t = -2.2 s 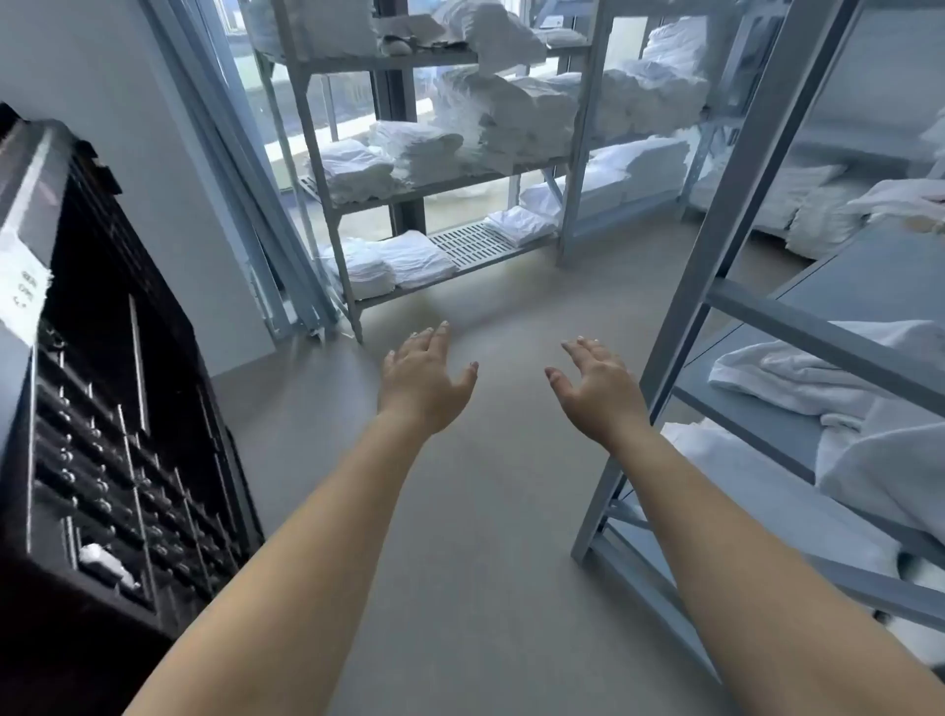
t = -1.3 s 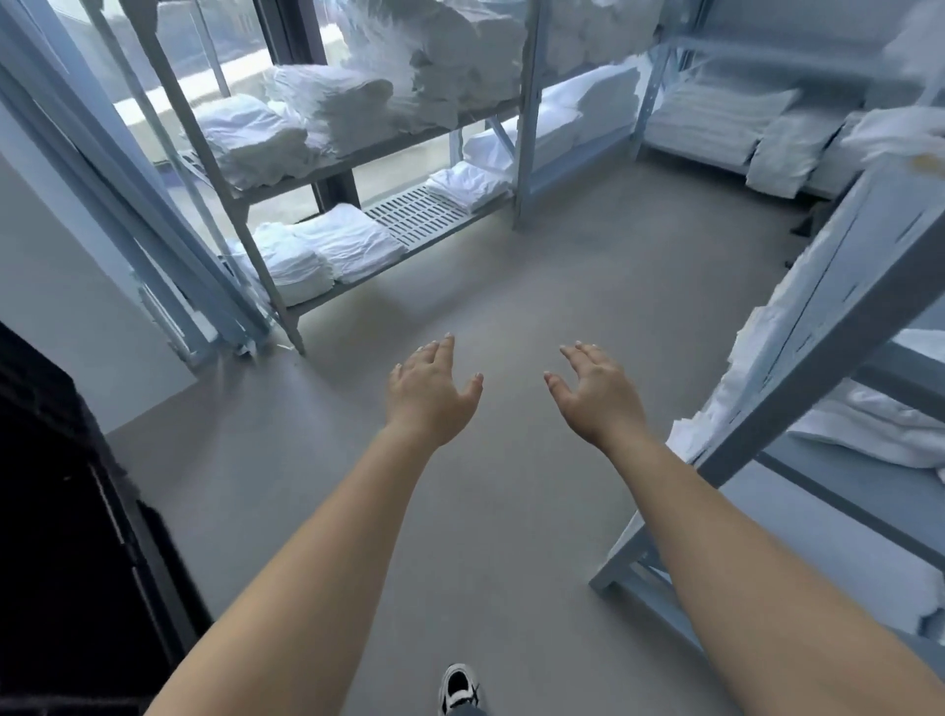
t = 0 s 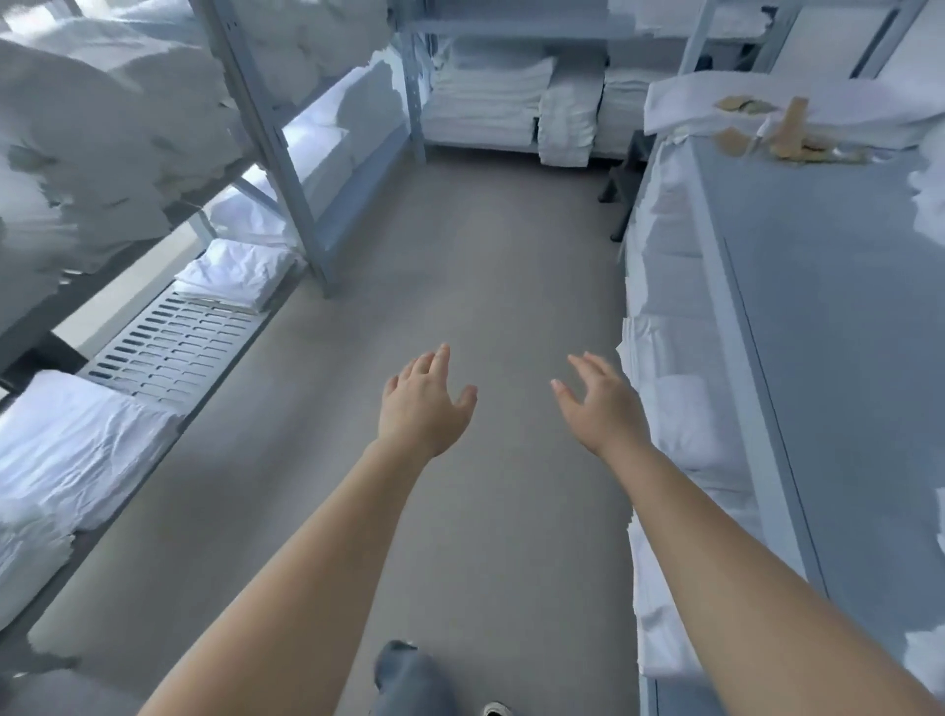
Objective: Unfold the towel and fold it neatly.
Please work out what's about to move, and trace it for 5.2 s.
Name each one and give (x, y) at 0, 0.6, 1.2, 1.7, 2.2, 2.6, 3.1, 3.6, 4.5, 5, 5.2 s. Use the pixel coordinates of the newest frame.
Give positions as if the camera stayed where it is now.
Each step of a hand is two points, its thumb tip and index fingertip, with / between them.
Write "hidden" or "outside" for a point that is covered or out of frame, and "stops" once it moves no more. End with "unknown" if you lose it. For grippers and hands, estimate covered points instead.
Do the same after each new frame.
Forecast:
white terry towel with a small label: hidden outside outside outside outside outside outside outside outside (917, 226) (870, 213)
left hand: (469, 379)/(439, 337) (565, 234)/(560, 207) (706, 214)/(720, 190) (808, 218)/(829, 196) (861, 211)/(891, 191) (878, 202)/(915, 183) (893, 197)/(933, 179) outside outside outside (912, 164)/(913, 173)
right hand: (557, 380)/(572, 354) (620, 257)/(642, 252) (744, 255)/(775, 259) (838, 261)/(874, 270) (882, 258)/(923, 268) (891, 243)/(933, 256) (904, 237)/outside outside outside outside outside

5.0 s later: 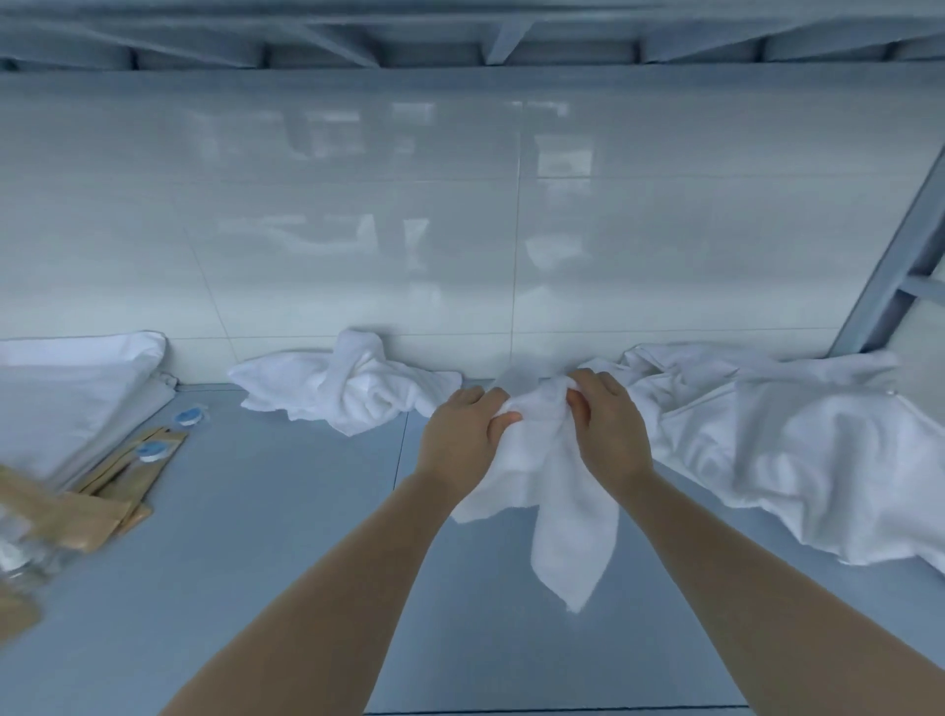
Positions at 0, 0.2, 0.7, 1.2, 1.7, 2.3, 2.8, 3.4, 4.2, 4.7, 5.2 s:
white terry towel with a small label: (543, 469) (550, 515) (550, 631) (519, 627) (525, 627) (624, 675) outside outside hidden outside outside
left hand: (511, 405)/(499, 404) (514, 455)/(498, 452) (485, 584)/(472, 558) (664, 689)/(629, 590) (686, 698)/(645, 602) (679, 527)/(673, 511) (563, 652)/(562, 655) unknown
right hand: (575, 387)/(568, 386) (599, 430)/(589, 424) (619, 596)/(611, 564) (682, 646)/(692, 589) (692, 647)/(675, 605) (735, 564)/(759, 526) (684, 619)/(770, 656) unknown

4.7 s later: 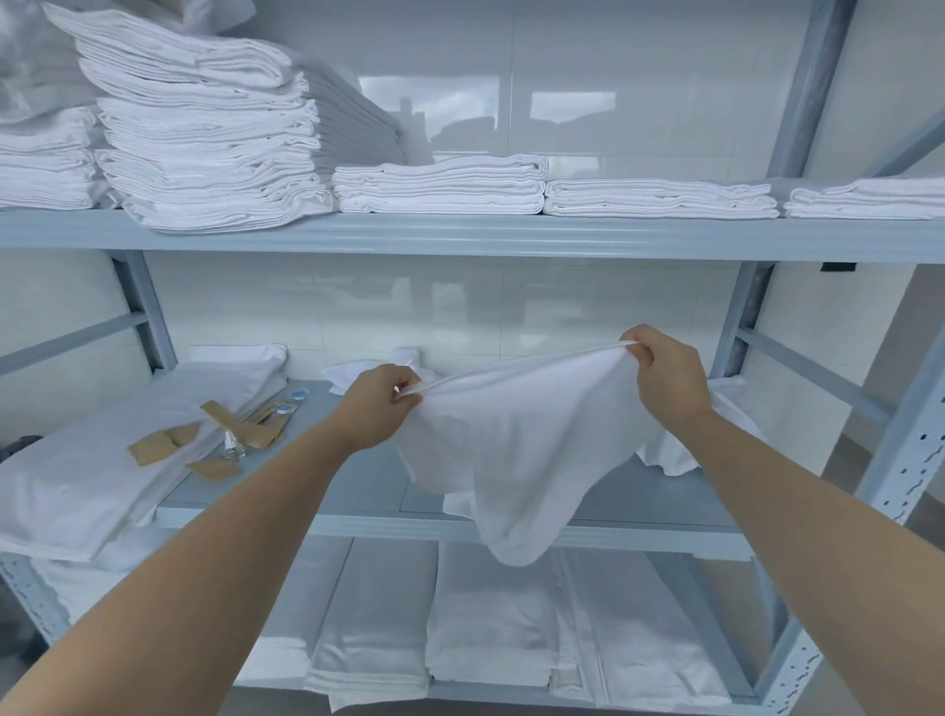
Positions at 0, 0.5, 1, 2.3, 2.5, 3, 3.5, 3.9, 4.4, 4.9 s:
white terry towel with a small label: (517, 443) (501, 439) (469, 510) (549, 506) (538, 511) (546, 505) (559, 482) (540, 530) (587, 532) (566, 513)
left hand: (412, 395)/(412, 397) (371, 370)/(374, 390) (514, 358)/(515, 360) (545, 392)/(544, 403) (572, 383)/(569, 397) (565, 392)/(557, 400) (501, 406)/(484, 419) (592, 376)/(589, 392) (572, 461)/(548, 472) (560, 414)/(555, 432)
right hand: (644, 347)/(618, 349) (636, 359)/(624, 370) (495, 393)/(506, 398) (622, 399)/(631, 380) (602, 428)/(601, 397) (606, 377)/(606, 391) (707, 360)/(698, 376) (579, 390)/(582, 374) (614, 363)/(615, 374) (684, 378)/(687, 387)

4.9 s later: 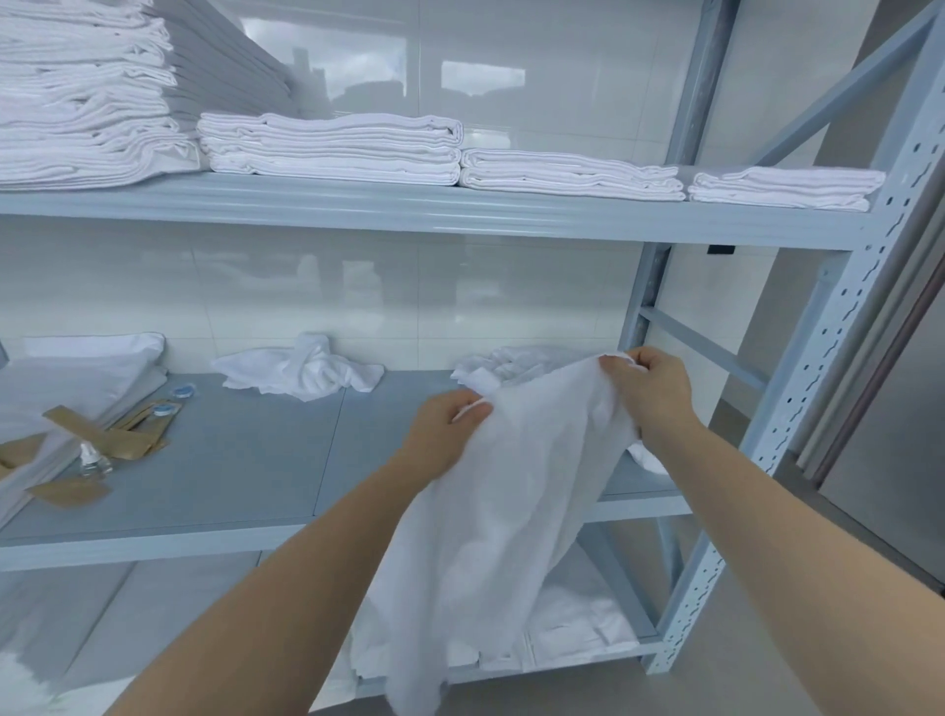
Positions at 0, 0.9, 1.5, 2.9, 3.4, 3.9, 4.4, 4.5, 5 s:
white terry towel with a small label: (495, 509) (484, 523) (528, 519) (440, 529) (432, 540) (434, 543) (362, 473) (352, 467) (278, 500)
left hand: (485, 405)/(481, 424) (459, 432)/(423, 433) (524, 355)/(525, 367) (409, 356)/(410, 361) (422, 354)/(441, 368) (409, 348)/(420, 358) (301, 260)/(308, 268) (269, 261)/(283, 270) (115, 292)/(123, 306)
right hand: (607, 361)/(610, 371) (561, 361)/(571, 378) (553, 367)/(568, 340) (517, 375)/(510, 371) (444, 357)/(447, 370) (430, 378)/(437, 383) (451, 501)/(473, 510) (455, 511)/(479, 521) (478, 497)/(479, 496)

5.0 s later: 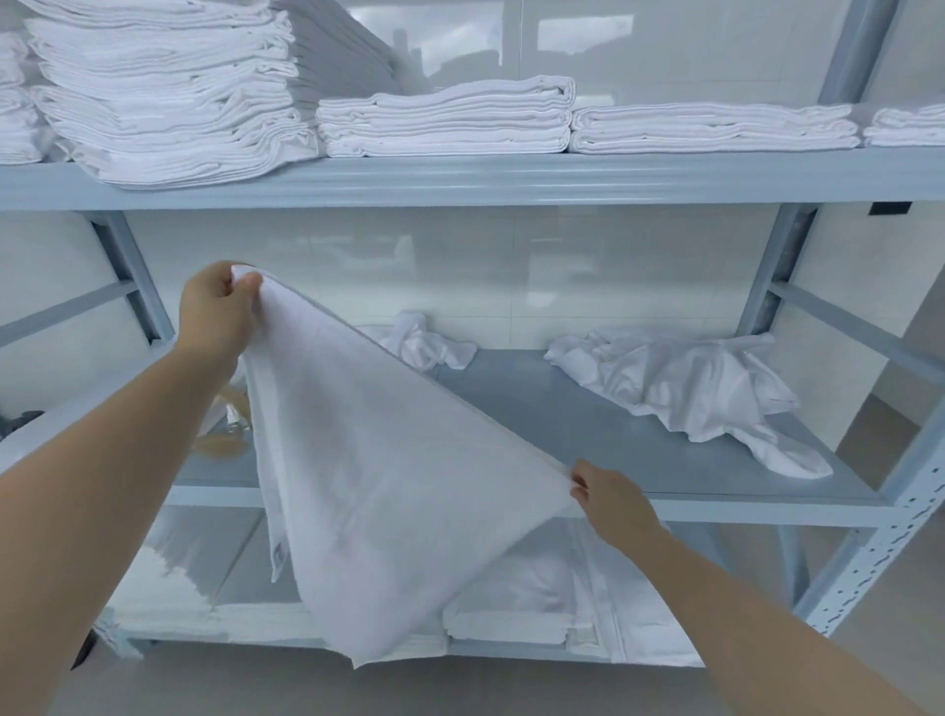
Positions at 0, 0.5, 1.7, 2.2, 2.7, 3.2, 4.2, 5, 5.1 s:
white terry towel with a small label: (387, 472) (398, 492) (406, 492) (415, 482) (414, 500) (437, 487) (466, 453) stops
left hand: (252, 275)/(259, 288) (224, 371)/(237, 378) (255, 333)/(266, 352) (234, 391)/(243, 404) (242, 401)/(248, 410) (284, 399)/(286, 404) (374, 375)/(376, 379) (394, 398)/(385, 386) (413, 409)/(406, 392)
right hand: (578, 486)/(579, 485) (583, 430)/(587, 434) (588, 434)/(592, 438) (596, 396)/(611, 401) (591, 397)/(602, 401) (588, 396)/(591, 401) (539, 373)/(544, 372) (512, 397)/(522, 386) (493, 411)/(499, 395)

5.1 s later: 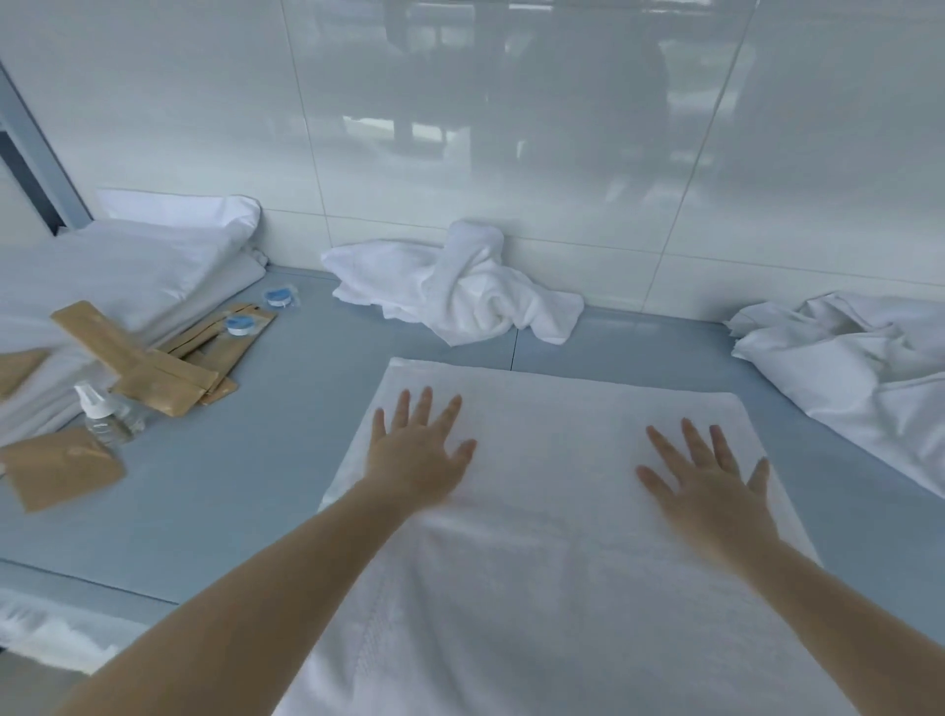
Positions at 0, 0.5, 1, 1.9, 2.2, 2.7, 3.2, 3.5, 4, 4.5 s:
white terry towel with a small label: (569, 539) (560, 502) (555, 511) (515, 524) (518, 522) (533, 525) stops
left hand: (468, 435)/(454, 390) (476, 451)/(461, 403) (401, 516)/(394, 456) (301, 602)/(276, 602) (257, 605)/(246, 623) (416, 595)/(409, 522) (439, 610)/(437, 534) (418, 697)/(419, 610) outside/(394, 654) outside/(363, 682)
right hand: (643, 467)/(652, 424) (628, 473)/(643, 430) (573, 522)/(586, 470) (312, 544)/(303, 550) (297, 553)/(294, 536) (481, 573)/(497, 511) (685, 661)/(695, 594) outside/(742, 678) outside/(556, 693) outside/(532, 713)

